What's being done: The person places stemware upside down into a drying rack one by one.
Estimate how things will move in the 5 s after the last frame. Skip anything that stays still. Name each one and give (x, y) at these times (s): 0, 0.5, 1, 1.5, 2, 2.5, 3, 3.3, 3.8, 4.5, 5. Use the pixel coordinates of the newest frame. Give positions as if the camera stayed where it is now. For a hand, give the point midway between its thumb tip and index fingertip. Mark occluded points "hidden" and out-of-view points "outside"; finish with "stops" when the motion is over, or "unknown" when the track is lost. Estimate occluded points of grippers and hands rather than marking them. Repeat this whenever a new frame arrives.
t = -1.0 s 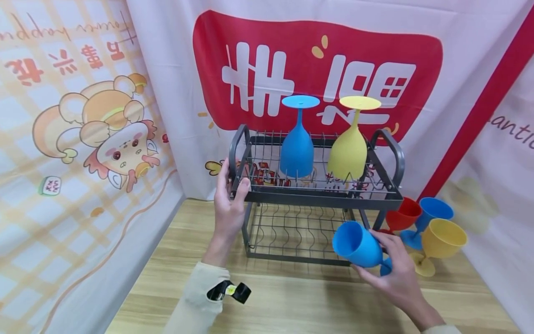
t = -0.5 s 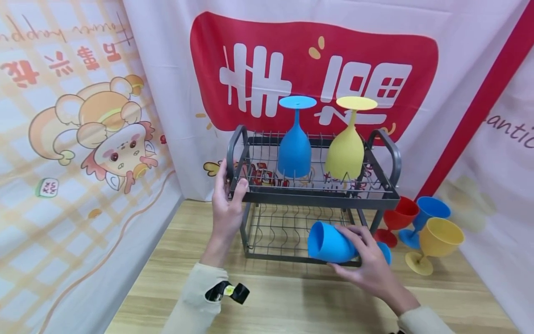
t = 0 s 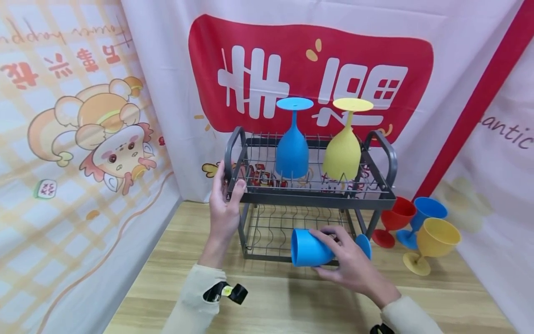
blue plastic goblet: (321, 248) (320, 247) (312, 250) (302, 244) (305, 244) (299, 250) (303, 252) (307, 251) (335, 255) (411, 235) (442, 181)
left hand: (229, 169) (227, 204) (285, 239) (285, 239) (287, 249) (294, 257) (297, 259) (289, 252) (223, 195) (231, 164) (231, 165)
right hand: (308, 250) (306, 249) (298, 253) (302, 255) (308, 253) (301, 254) (298, 254) (302, 253) (330, 253) (405, 235) (434, 184)

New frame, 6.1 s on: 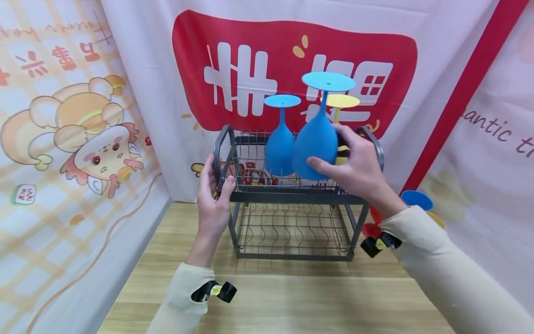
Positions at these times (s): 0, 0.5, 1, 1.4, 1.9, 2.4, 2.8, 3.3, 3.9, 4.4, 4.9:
blue plastic goblet: (318, 138) (261, 133) (244, 125) (238, 124) (244, 134) (244, 141) stops
right hand: (313, 142) (260, 139) (240, 130) (235, 131) (240, 140) (240, 148) (244, 144) (280, 147) (357, 158) (401, 177) (427, 206)

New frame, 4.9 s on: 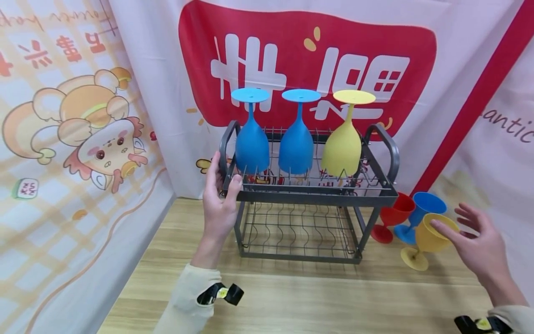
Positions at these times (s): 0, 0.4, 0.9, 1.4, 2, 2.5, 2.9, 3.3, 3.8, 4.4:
yellow plastic goblet: (431, 238) (431, 238) (435, 238) (437, 239) (436, 242) (422, 247) (386, 247) (366, 248) (338, 249) (315, 254)
left hand: (225, 163) (225, 163) (224, 163) (225, 163) (225, 164) (225, 163) (225, 163) (225, 165) (240, 213) (295, 248)
right hand: (443, 210) (450, 231) (430, 238) (432, 237) (431, 240) (416, 240) (376, 242) (351, 244) (320, 248) (300, 255)

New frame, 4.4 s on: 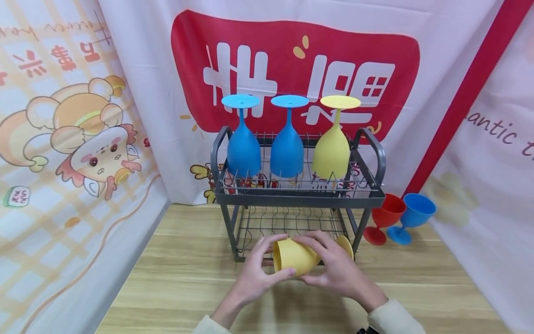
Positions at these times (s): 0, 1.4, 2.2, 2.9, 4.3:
yellow plastic goblet: (304, 255) (297, 258) (293, 258) (305, 262) (325, 217)
left hand: (287, 250) (282, 261) (290, 267) (208, 193) (216, 166)
right hand: (292, 258) (295, 263) (288, 264) (300, 262) (322, 215)

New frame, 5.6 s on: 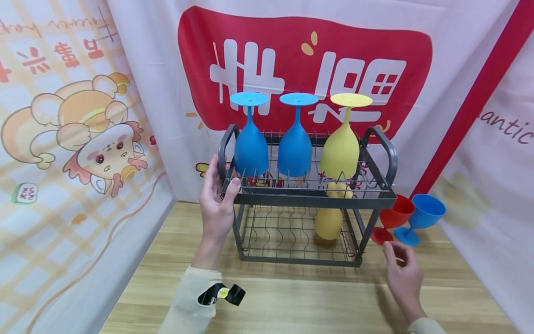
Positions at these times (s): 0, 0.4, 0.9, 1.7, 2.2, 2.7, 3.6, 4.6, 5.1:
red plastic goblet: (395, 216) (395, 216) (394, 216) (394, 216) (392, 219) (397, 229) (360, 248) (315, 260) (309, 250)
left hand: (223, 166) (223, 166) (223, 167) (223, 166) (223, 167) (223, 167) (268, 234) (297, 252) (288, 247)
right hand: (382, 241) (396, 230) (394, 222) (393, 218) (391, 216) (398, 223) (358, 249) (304, 262) (310, 263)

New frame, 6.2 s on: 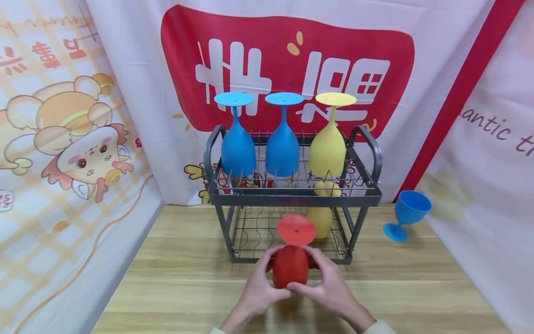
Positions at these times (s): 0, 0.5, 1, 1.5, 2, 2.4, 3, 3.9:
red plastic goblet: (292, 258) (289, 260) (294, 259) (295, 257) (297, 237) (293, 228) (291, 221) (288, 217)
left hand: (287, 267) (285, 265) (239, 238) (214, 217) (230, 223) (230, 230) (227, 239) (227, 240)
right hand: (287, 263) (285, 262) (289, 261) (291, 259) (293, 238) (291, 228) (288, 222) (290, 221)

